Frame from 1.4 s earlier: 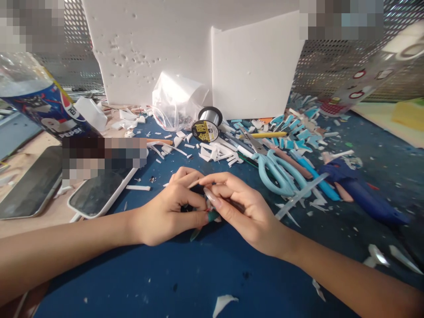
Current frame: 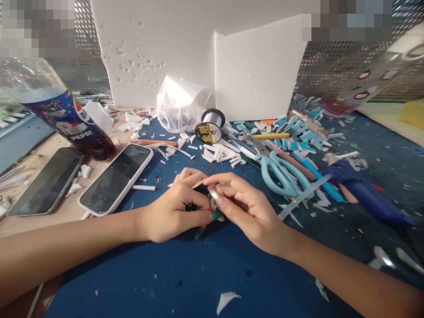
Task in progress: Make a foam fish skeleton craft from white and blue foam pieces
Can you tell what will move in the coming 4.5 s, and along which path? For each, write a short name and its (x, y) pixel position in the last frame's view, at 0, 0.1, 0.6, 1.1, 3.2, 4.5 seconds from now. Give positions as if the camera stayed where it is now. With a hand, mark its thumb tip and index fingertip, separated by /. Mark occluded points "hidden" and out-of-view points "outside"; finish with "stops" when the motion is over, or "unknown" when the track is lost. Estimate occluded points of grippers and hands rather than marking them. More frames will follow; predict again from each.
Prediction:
blue and white foam fish skeleton: (210, 219) (210, 220) (216, 213) (216, 213) (216, 205) (214, 206)
left hand: (215, 213)/(201, 230) (215, 213)/(202, 230) (218, 210)/(209, 226) (217, 202)/(211, 215) (214, 195)/(213, 202) (209, 183)/(211, 205)
right hand: (216, 195)/(204, 187) (216, 194)/(204, 186) (236, 176)/(225, 177) (221, 183)/(224, 193) (270, 229)/(248, 209) (232, 187)/(233, 202)

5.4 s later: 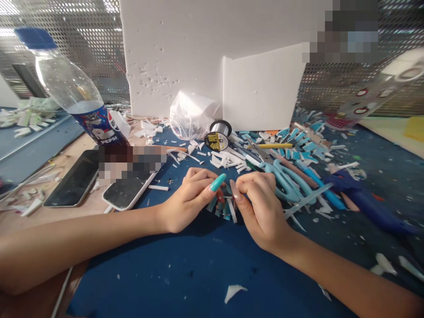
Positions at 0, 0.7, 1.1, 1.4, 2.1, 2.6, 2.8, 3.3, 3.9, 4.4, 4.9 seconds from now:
blue and white foam fish skeleton: (223, 205) (225, 207) (225, 209) (226, 210) (222, 205) (223, 206) (220, 205) (215, 199) (215, 201) (218, 205) (213, 201)
left hand: (221, 185)/(221, 204) (226, 191)/(222, 208) (222, 194)/(221, 207) (224, 199)/(218, 203) (218, 188)/(221, 200) (223, 202)/(213, 201) (221, 193)/(213, 199) (210, 172)/(214, 192) (210, 174)/(211, 194) (219, 187)/(215, 192) (213, 178)/(211, 188)
right hand: (237, 191)/(237, 201) (236, 192)/(237, 203) (245, 187)/(241, 191) (251, 179)/(245, 184) (247, 181)/(240, 186) (244, 182)/(239, 187) (244, 183)/(237, 187) (218, 208)/(217, 185) (225, 195)/(218, 191) (223, 197)/(219, 193) (221, 199)/(216, 192)

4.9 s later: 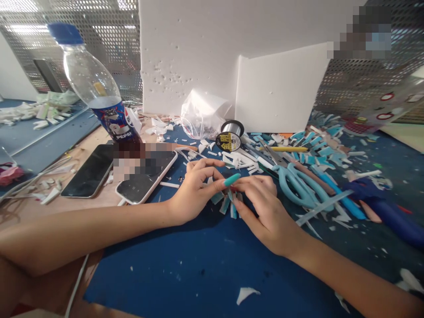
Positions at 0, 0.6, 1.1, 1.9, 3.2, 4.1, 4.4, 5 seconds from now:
blue and white foam fish skeleton: (226, 202) (225, 203) (227, 204) (223, 192) (237, 191) (241, 198) stops
light blue scissors: (288, 178) (288, 178) (288, 178) (288, 178) (288, 178) (288, 178) (290, 177) (306, 176)
left hand: (226, 179)/(224, 189) (224, 173)/(222, 191) (224, 172)/(222, 195) (213, 157)/(217, 166) (209, 171)/(218, 167) (204, 177)/(205, 183) (207, 178)/(209, 181) (203, 170)/(208, 175)
right hand: (233, 200)/(229, 193) (232, 197)/(228, 192) (236, 195)/(230, 191) (257, 192)/(244, 184) (281, 194)/(271, 172) (305, 170)/(321, 173) (295, 187)/(315, 190) (316, 179)/(316, 177)

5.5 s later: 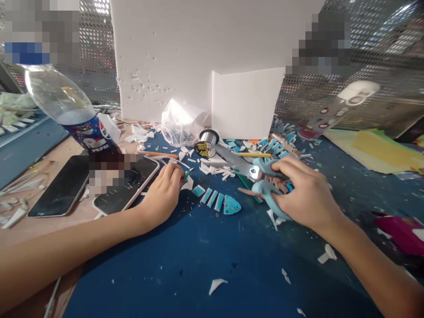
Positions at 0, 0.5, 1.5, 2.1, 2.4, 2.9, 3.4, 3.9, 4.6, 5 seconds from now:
light blue scissors: (260, 177) (245, 198) (245, 204) (241, 204) (240, 202) stops
left hand: (177, 178)/(185, 182) (178, 179)/(184, 182) (185, 183)/(187, 188) (193, 188)/(184, 188) (192, 183)/(181, 180) (182, 177)/(181, 182) (184, 177)/(184, 184) stops
right hand: (257, 182)/(268, 179) (254, 198)/(259, 203) (264, 206)/(267, 218) (260, 204)/(260, 213) (255, 203)/(257, 211) (251, 202)/(253, 208) (248, 203)/(249, 206) (250, 201)/(252, 206) (249, 203)/(250, 209) (256, 201)/(254, 210)

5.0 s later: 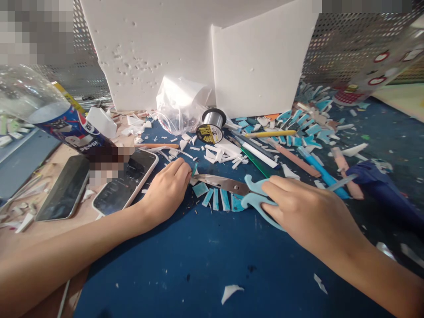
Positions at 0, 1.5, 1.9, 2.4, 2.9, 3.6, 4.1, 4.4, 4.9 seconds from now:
blue and white foam fish skeleton: (217, 198) (226, 176) (257, 100) (252, 125) (252, 125) (252, 125) hidden hidden hidden
light blue scissors: (252, 193) (311, 189) (292, 214) (289, 209) (268, 202) (269, 212) stops
blue and white foam fish skeleton: hidden hidden hidden hidden hidden hidden (245, 125) (243, 121) (219, 153)
black spool of fishing line: (211, 127) (211, 127) (211, 127) (211, 127) (215, 122) (212, 122) (211, 123) (202, 122) (202, 122)
left hand: (188, 171)/(189, 179) (206, 159)/(221, 153) (252, 68)/(261, 61) (232, 120)/(233, 100) (218, 135)/(212, 105) (213, 135)/(215, 103) (213, 155)/(215, 125) (194, 150)/(195, 126) (212, 138)/(218, 137)
right hand: (277, 194)/(275, 205) (288, 181)/(295, 208) (266, 193)/(299, 235) (271, 196)/(303, 230) (267, 199)/(285, 222) (297, 151)/(309, 158) (242, 127)/(239, 116) (245, 116)/(243, 112) (235, 149)/(223, 145)

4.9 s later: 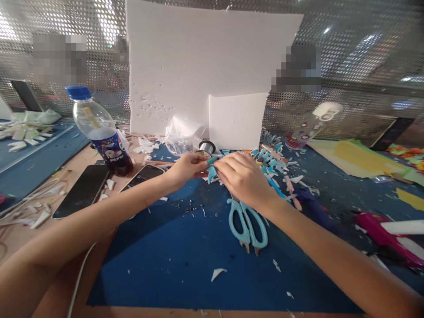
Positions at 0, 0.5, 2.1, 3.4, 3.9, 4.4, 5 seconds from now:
blue and white foam fish skeleton: (213, 171) (234, 171) (219, 176) (249, 166) (215, 187) stops
left hand: (208, 161)/(212, 161) (235, 162)/(232, 166) (215, 155)/(214, 164) (247, 150)/(245, 157) (196, 173)/(196, 170) (193, 179)/(189, 166) (198, 213)/(202, 186)
right hand: (222, 169)/(215, 166) (242, 168)/(239, 164) (210, 160)/(209, 157) (246, 159)/(247, 159) unknown

